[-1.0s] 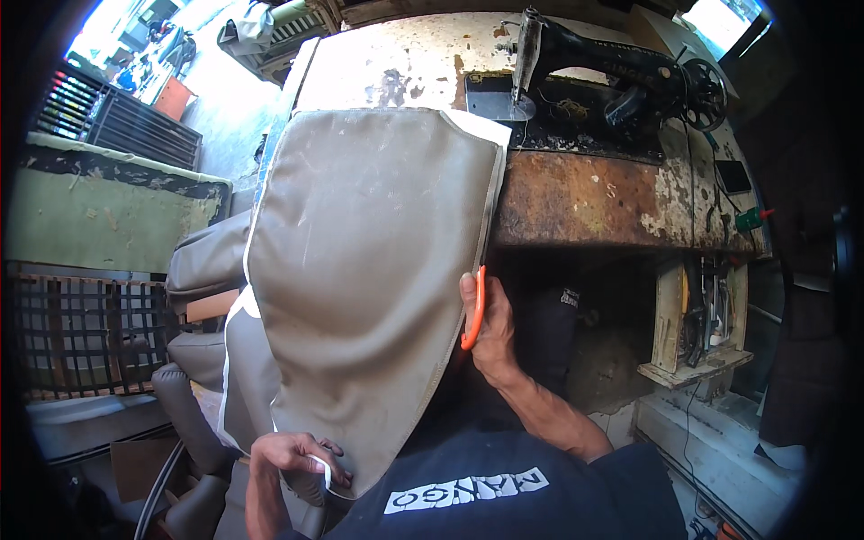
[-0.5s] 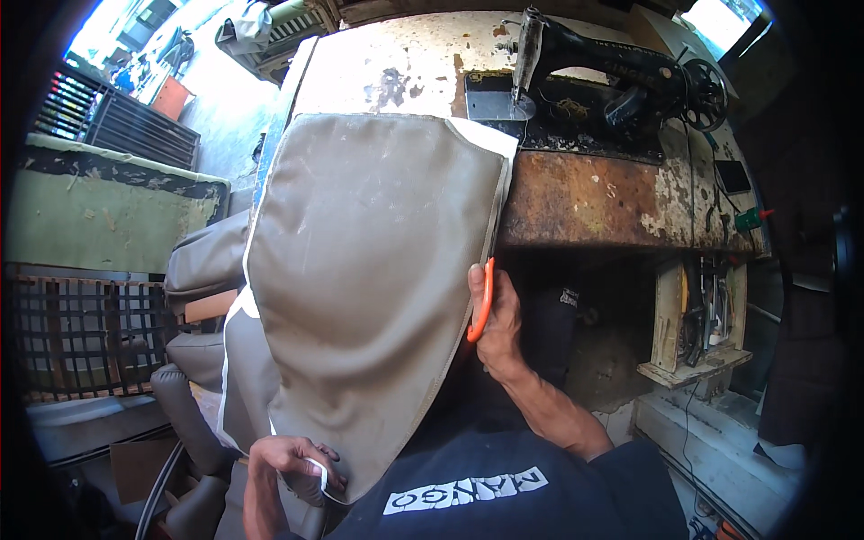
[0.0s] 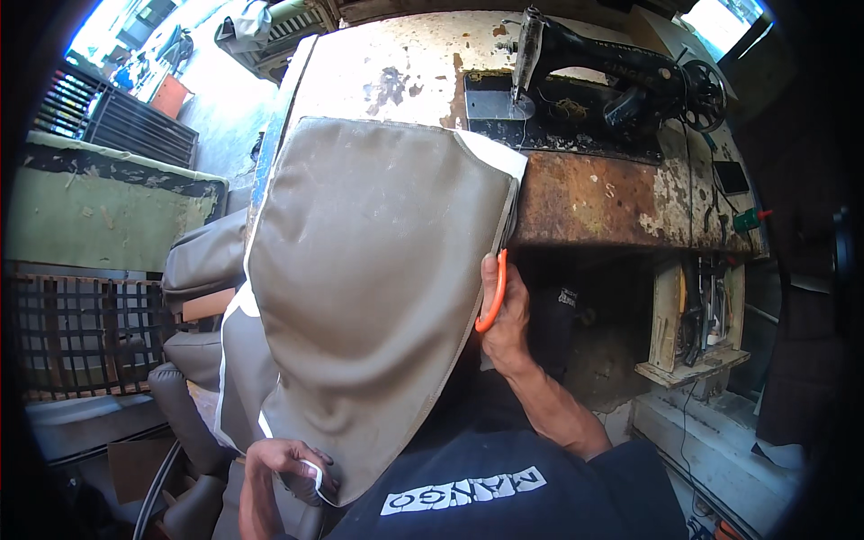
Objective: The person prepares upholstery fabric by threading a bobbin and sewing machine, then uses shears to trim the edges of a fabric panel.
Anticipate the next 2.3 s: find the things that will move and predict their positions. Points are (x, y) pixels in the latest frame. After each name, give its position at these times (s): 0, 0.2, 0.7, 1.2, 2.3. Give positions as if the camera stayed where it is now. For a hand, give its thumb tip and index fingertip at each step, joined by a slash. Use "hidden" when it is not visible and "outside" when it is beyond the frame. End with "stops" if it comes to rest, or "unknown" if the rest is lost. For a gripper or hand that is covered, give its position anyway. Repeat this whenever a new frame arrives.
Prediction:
grey-brown upholstery panel: (374, 277) (374, 276) (416, 285) hidden (381, 165)
orange-handled shears: (502, 263) (506, 261) (582, 288) (535, 320) (508, 314)
left hand: (313, 479)/(327, 487) (313, 477)/(327, 485) (210, 416)/(222, 401) unknown
right hand: (487, 260)/(482, 283) (489, 257)/(486, 284) (571, 288)/(551, 297) (531, 326)/(517, 337) (494, 324)/(497, 320)

